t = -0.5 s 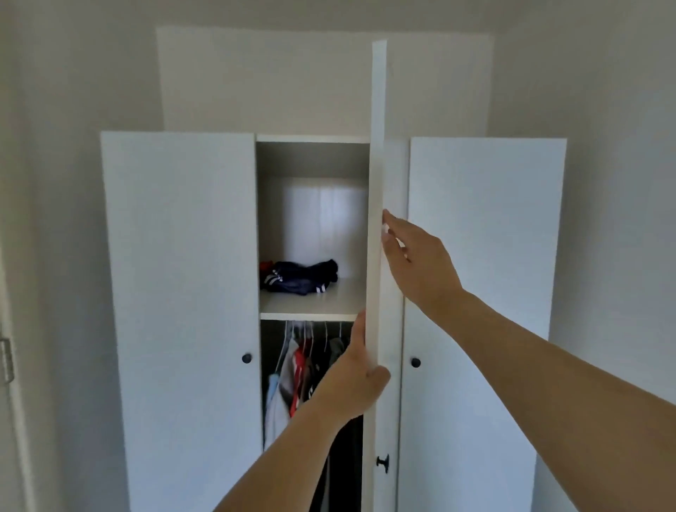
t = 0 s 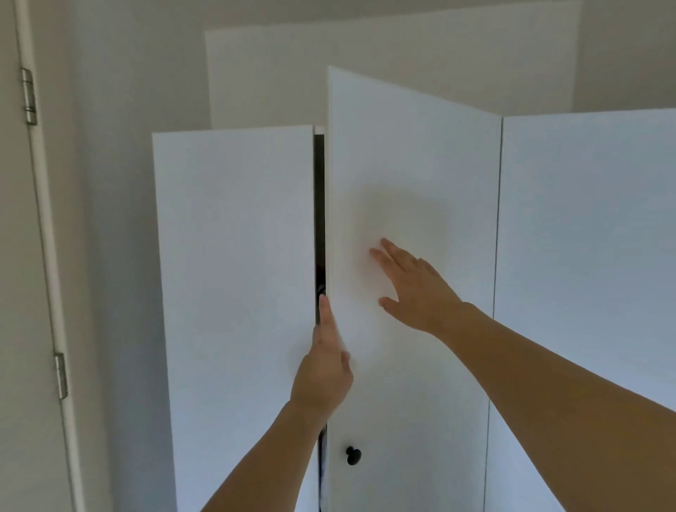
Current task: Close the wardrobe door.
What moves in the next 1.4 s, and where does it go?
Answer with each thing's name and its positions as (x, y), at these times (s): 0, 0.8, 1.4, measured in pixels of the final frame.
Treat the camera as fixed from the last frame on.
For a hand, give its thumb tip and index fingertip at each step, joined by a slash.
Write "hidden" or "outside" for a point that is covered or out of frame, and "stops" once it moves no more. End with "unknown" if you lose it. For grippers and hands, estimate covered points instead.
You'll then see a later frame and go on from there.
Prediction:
white wardrobe door with black knob: (414, 301) (395, 283) (394, 282)
left hand: (345, 350)/(322, 296) (326, 313)/(315, 278) (325, 306)/(317, 276)
right hand: (379, 295)/(373, 243) (364, 303)/(370, 258) (363, 297)/(372, 257)

